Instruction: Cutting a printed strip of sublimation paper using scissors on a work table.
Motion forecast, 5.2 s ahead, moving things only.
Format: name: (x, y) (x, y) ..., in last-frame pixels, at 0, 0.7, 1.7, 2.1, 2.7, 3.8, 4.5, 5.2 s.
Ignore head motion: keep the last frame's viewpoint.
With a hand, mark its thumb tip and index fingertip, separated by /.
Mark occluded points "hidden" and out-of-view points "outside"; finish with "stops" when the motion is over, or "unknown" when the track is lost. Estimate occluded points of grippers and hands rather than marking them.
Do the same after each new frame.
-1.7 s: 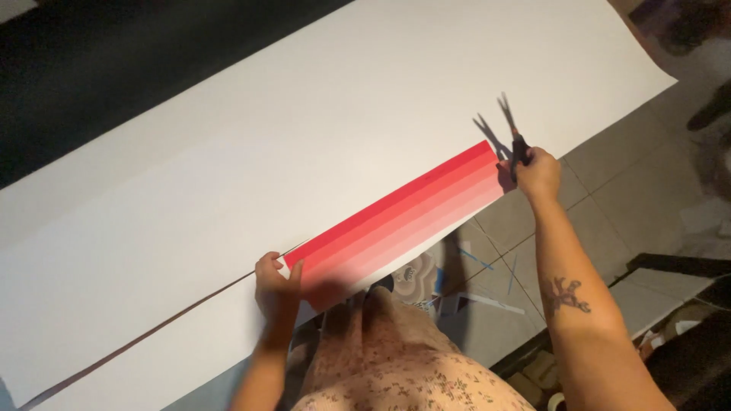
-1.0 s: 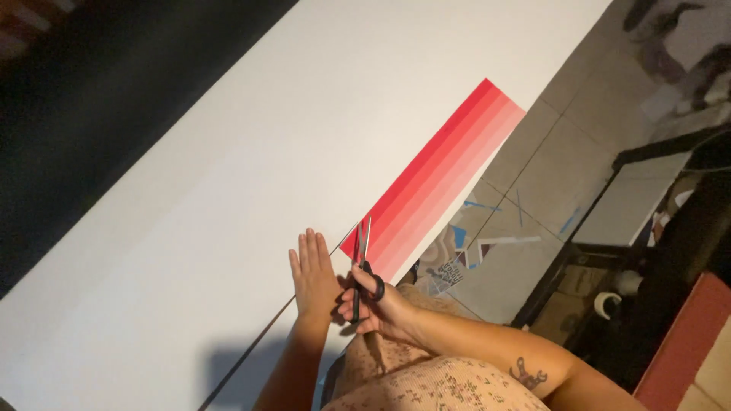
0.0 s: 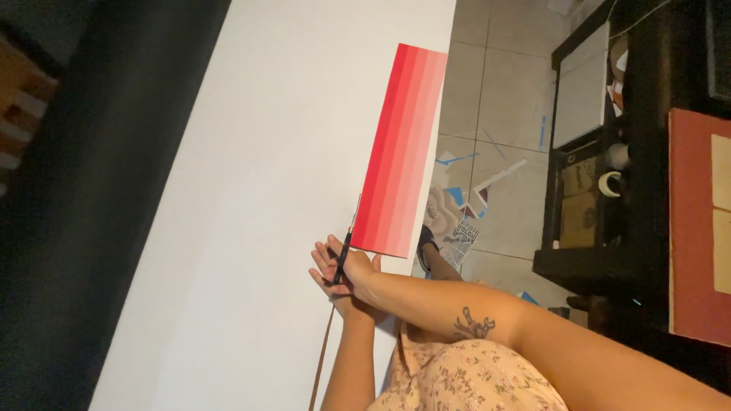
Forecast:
black-handled scissors: (347, 237) (349, 233) (355, 216) (355, 216) (357, 207) (362, 189) (363, 182) (364, 175)
left hand: (379, 258)/(335, 248) (380, 258)/(333, 247) (366, 264)/(331, 244) (368, 264)/(330, 246) (363, 262)/(330, 246) (373, 262)/(331, 245) (374, 253)/(330, 234) (368, 241)/(344, 213)
right hand: (343, 228)/(328, 260) (337, 222)/(331, 252) (335, 215)/(341, 241) (335, 216)/(343, 239) (337, 205)/(344, 228) (344, 190)/(351, 212) (346, 182)/(350, 204) (344, 176)/(351, 200)

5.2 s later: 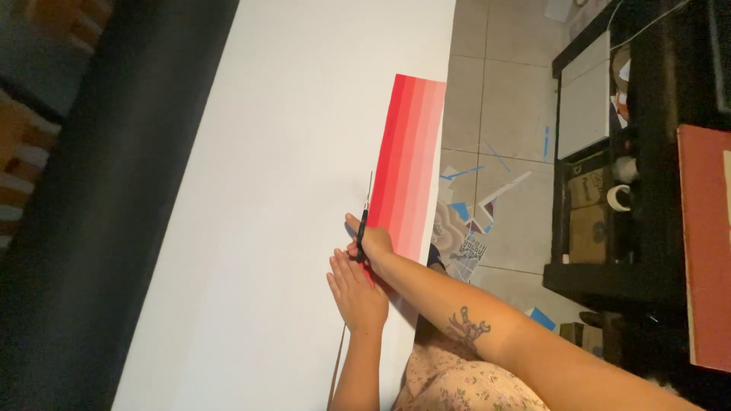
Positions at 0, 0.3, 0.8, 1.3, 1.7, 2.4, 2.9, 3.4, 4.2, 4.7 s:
black-handled scissors: (364, 215) (365, 212) (366, 206) (366, 197) (368, 192) (370, 182) (372, 173) (374, 165) (375, 159) (376, 152)
left hand: (371, 281)/(346, 254) (373, 279)/(346, 254) (375, 271)/(344, 252) (376, 271)/(344, 252) (375, 271)/(344, 253) (376, 271)/(344, 252) (376, 268)/(345, 250) (376, 268)/(345, 250) (382, 232)/(361, 211) (382, 235)/(360, 214)
right hand: (344, 217)/(353, 241) (345, 215)/(353, 237) (348, 206)/(356, 229) (350, 199)/(357, 220) (351, 193)/(358, 214) (352, 182)/(361, 204) (355, 173)/(361, 195) (357, 167)/(363, 188) (357, 160)/(364, 183) (359, 153)/(364, 177)

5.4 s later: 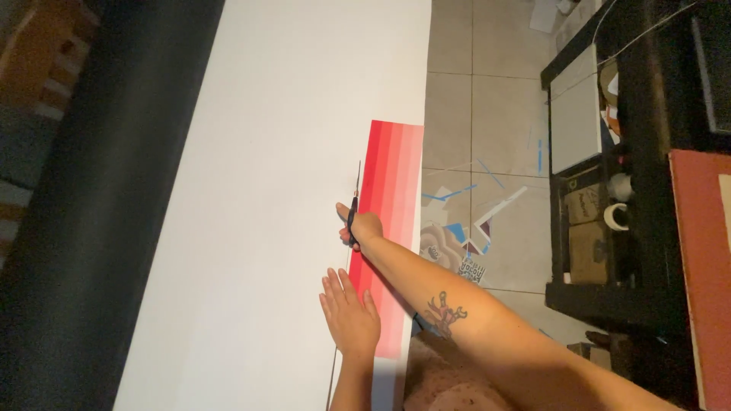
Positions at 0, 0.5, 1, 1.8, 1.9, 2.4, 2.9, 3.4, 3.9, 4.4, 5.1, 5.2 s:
black-handled scissors: (355, 201) (356, 194) (356, 185) (358, 179) (359, 178) (359, 181) (358, 180) (355, 169) (356, 169) (357, 164) (357, 156) (357, 151)
left hand: (364, 292)/(340, 272) (364, 292)/(340, 272) (364, 292)/(339, 272) (365, 292)/(340, 271) (365, 292)/(340, 270) (366, 296)/(348, 272) (362, 242)/(345, 220) (361, 242)/(348, 218) stops
right hand: (338, 205)/(343, 228) (338, 197)/(346, 219) (337, 188)/(347, 210) (341, 181)/(348, 202) (341, 181)/(348, 202) (343, 185)/(347, 208) (342, 183)/(348, 205) (337, 167)/(344, 191) (339, 172)/(349, 192) (339, 166)/(349, 187) (339, 157)/(348, 177) (339, 150)/(347, 173)

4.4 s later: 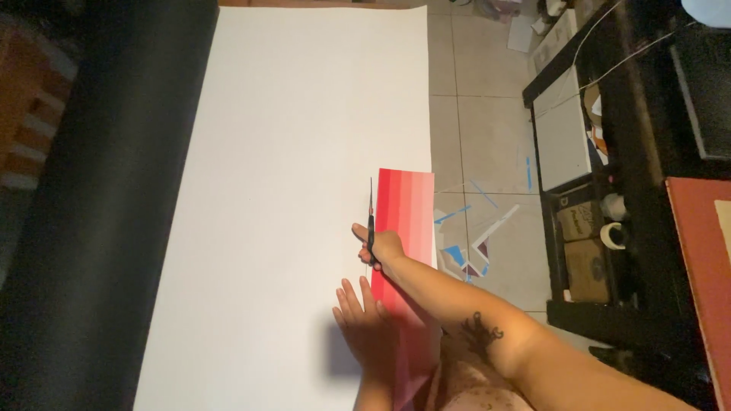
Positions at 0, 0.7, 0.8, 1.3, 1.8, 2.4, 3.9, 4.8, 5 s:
black-handled scissors: (371, 220) (370, 212) (370, 206) (368, 202) (368, 195) (370, 187) (370, 166) (369, 159) (369, 159)
left hand: (375, 305)/(362, 280) (375, 304)/(361, 280) (375, 304)/(361, 281) (375, 305)/(360, 282) (373, 304)/(359, 281) (375, 304)/(357, 281) (373, 314)/(359, 288) (381, 299)/(357, 259) (370, 252)/(362, 220)
right hand: (352, 224)/(363, 245) (351, 214)/(362, 234) (351, 208)/(360, 229) (351, 202)/(360, 223) (351, 198)/(362, 216) (351, 189)/(363, 208) (353, 168)/(365, 188) stops

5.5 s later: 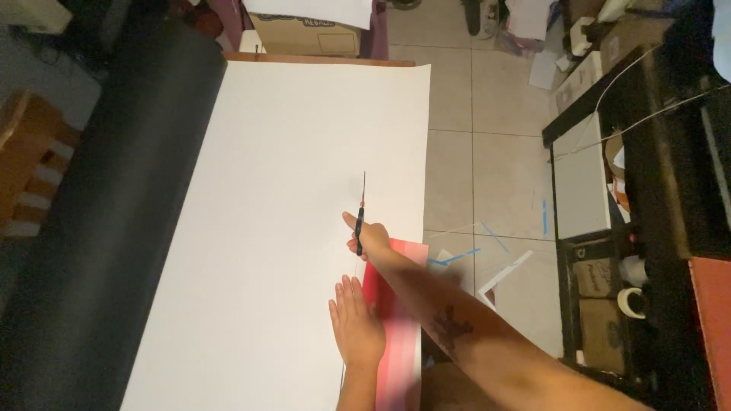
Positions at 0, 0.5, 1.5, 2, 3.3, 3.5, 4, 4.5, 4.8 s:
black-handled scissors: (361, 212) (361, 203) (360, 196) (362, 189) (365, 163) (364, 163) (365, 156) stops
right hand: (344, 214)/(353, 237) (343, 204)/(354, 228) (344, 198)/(351, 219) (346, 191)/(354, 211) (349, 165)/(358, 188) (349, 166)/(358, 186) (349, 156)/(357, 177) stops

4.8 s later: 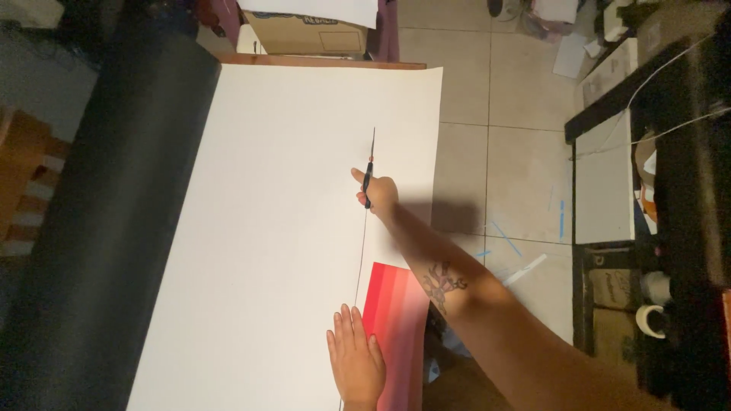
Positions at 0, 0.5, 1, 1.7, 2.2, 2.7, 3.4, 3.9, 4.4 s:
black-handled scissors: (370, 167) (371, 158) (372, 151) (372, 143) (372, 137) (375, 131) (374, 122) (375, 116) (375, 110)
right hand: (351, 170)/(362, 190) (353, 162)/(362, 182) (354, 155)/(364, 176) (356, 147)/(364, 168) (357, 140)/(365, 161) (358, 135)/(368, 155) (358, 123)/(367, 146) (359, 119)/(367, 139) (360, 113)/(368, 133)

